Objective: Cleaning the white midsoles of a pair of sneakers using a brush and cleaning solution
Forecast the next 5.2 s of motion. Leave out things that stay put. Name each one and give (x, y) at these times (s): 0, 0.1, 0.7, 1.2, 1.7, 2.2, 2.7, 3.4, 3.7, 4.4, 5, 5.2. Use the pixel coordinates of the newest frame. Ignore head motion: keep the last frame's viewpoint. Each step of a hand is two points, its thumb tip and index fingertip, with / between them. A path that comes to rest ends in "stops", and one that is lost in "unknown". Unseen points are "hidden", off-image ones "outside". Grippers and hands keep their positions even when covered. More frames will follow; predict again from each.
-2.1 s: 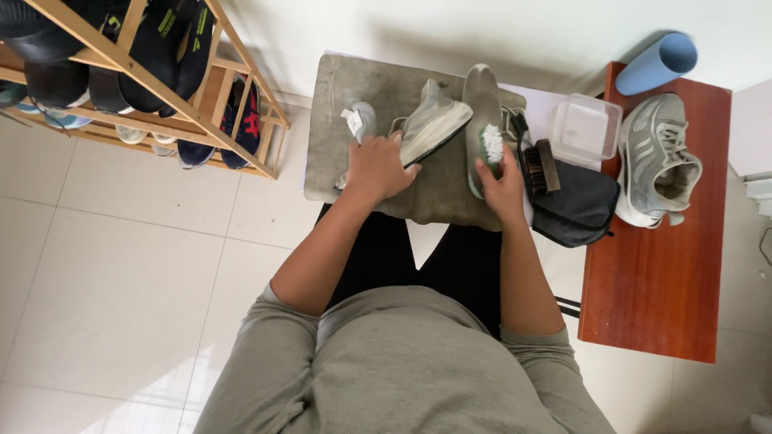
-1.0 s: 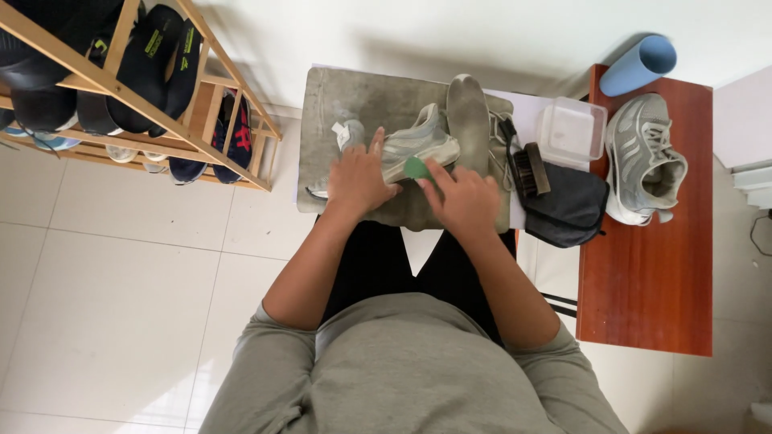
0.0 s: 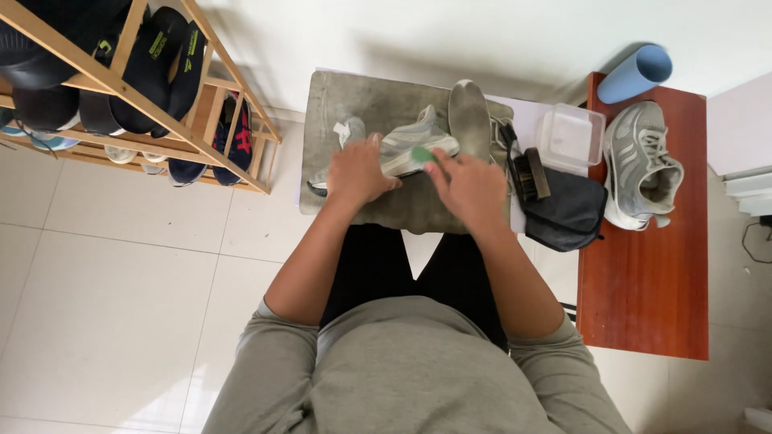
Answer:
green scrub brush with white bristles: (431, 159) (446, 146) (423, 154) (456, 133) (425, 151) (442, 145) (455, 139) (426, 154) (438, 141) (415, 162) (425, 147) (439, 141)
right hand: (427, 166)/(433, 154) (447, 152)/(453, 147) (421, 160)/(429, 146) (454, 140)/(465, 131) (422, 163)/(432, 149) (439, 152)/(450, 139) (451, 149)/(460, 133) (427, 163)/(433, 147) (437, 151)/(442, 133) (413, 170)/(418, 150) (422, 158)/(430, 141) (433, 148)/(445, 131)

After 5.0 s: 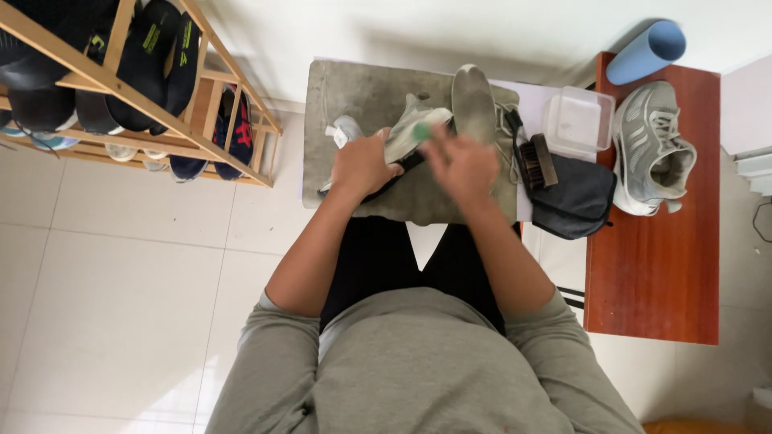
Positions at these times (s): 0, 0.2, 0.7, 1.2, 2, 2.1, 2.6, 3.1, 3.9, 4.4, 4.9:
green scrub brush with white bristles: (428, 136) (443, 130) (427, 136) (430, 139) (414, 151) (400, 165) (436, 142) (403, 171) (456, 129) (418, 150) (452, 117)
right hand: (426, 148)/(434, 130) (437, 137)/(449, 120) (424, 143)/(431, 125) (427, 147)/(433, 126) (410, 158)/(418, 147) (400, 178)/(399, 155) (434, 152)/(441, 129) (398, 184)/(399, 161) (459, 136)/(457, 117) (417, 156)/(417, 139) (447, 118)/(451, 109)

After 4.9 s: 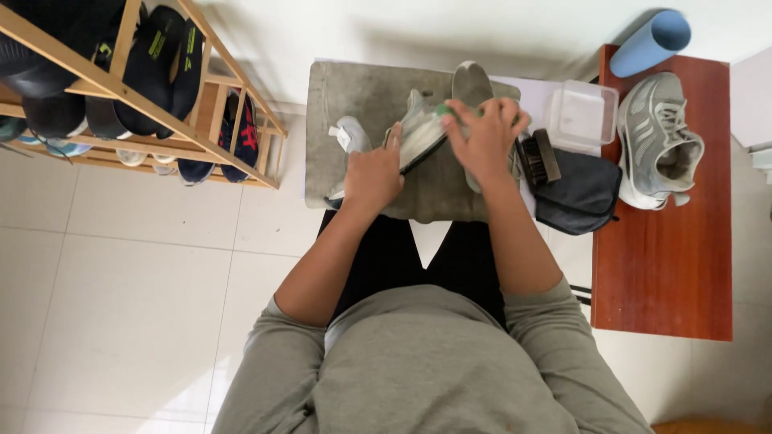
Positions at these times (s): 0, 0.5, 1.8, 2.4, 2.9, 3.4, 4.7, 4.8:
grey unlaced sneaker with white midsole: (393, 151) (394, 151) (395, 154) (393, 154) (389, 147) (388, 145) (386, 125) (387, 124)
green scrub brush with white bristles: (452, 115) (435, 129) (429, 145) (433, 146) (491, 134) (544, 165) (553, 172) (556, 172)
left hand: (399, 180)/(395, 127) (400, 181)/(393, 127) (404, 182)/(393, 132) (403, 181)/(392, 131) (405, 169)/(376, 120) (423, 160)/(397, 101) (457, 136)/(467, 126) (458, 137)/(465, 133)
right hand: (447, 116)/(451, 106) (436, 134)/(436, 124) (423, 151)/(423, 132) (426, 153)/(432, 140) (500, 139)/(501, 121) (556, 172)/(550, 154) (564, 178)/(559, 163) (568, 180)/(563, 164)

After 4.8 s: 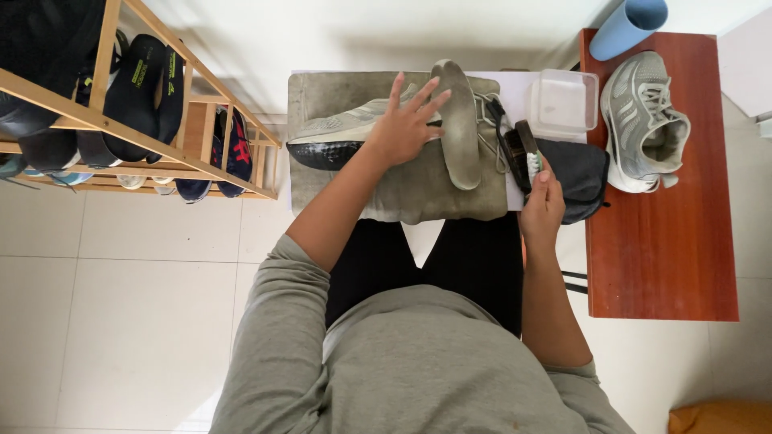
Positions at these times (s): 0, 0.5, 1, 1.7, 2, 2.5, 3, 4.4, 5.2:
grey unlaced sneaker with white midsole: (364, 133) (363, 134) (361, 135) (366, 137) (384, 186) (386, 187) (382, 188) (390, 156) (392, 179)
green scrub brush with white bristles: (536, 166) (539, 179) (545, 182) (521, 185) (516, 188) (498, 192) (500, 190) (504, 182) (492, 171)
left hand: (436, 139)/(443, 134) (373, 198)/(389, 180) (308, 211)/(335, 180) (336, 145)/(312, 143) (358, 221)/(315, 164) (385, 214)/(337, 169) (313, 147)/(312, 131) (323, 160)/(326, 154) (318, 129)/(327, 125)
right hand: (547, 174)/(543, 157) (547, 182)/(545, 168) (554, 188)/(551, 172) (530, 189)/(521, 181) (526, 191)/(510, 203) (508, 193)/(495, 204) (506, 194)/(497, 191) (515, 184)/(501, 198) (504, 172)/(489, 197)

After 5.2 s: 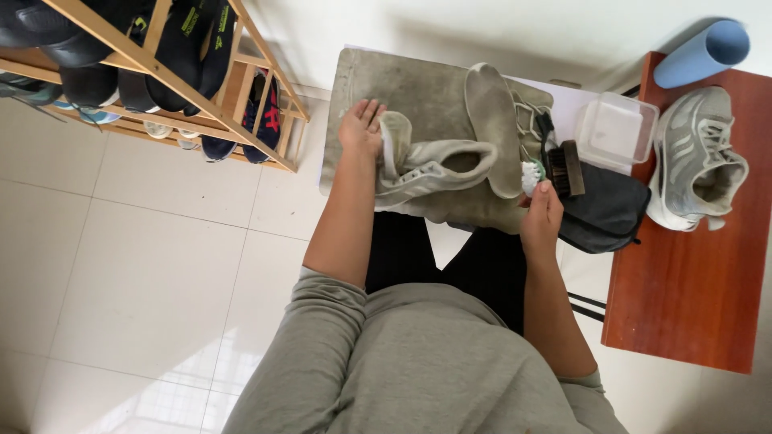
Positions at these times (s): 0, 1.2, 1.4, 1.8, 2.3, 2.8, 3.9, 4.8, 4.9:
grey unlaced sneaker with white midsole: (422, 169) (414, 168) (413, 170) (415, 167) (414, 166) (408, 167) stops
green scrub brush with white bristles: (534, 178) (533, 189) (533, 194) (527, 187) (453, 148) (516, 117) (484, 142) (491, 130) (477, 137)
left hand: (358, 105)/(366, 103) (444, 165)/(440, 148) (431, 170)/(431, 147) (430, 129)/(421, 141) (421, 124)/(422, 125) (420, 140)/(433, 137) (464, 144)/(458, 138) stops
right hand: (548, 181)/(526, 204) (542, 195)/(535, 186) (542, 200)/(537, 190) (534, 191)/(534, 177) (453, 156)/(461, 132) (520, 122)/(526, 112) (488, 148)/(502, 120) (494, 140)/(499, 120) (482, 146)/(488, 126)

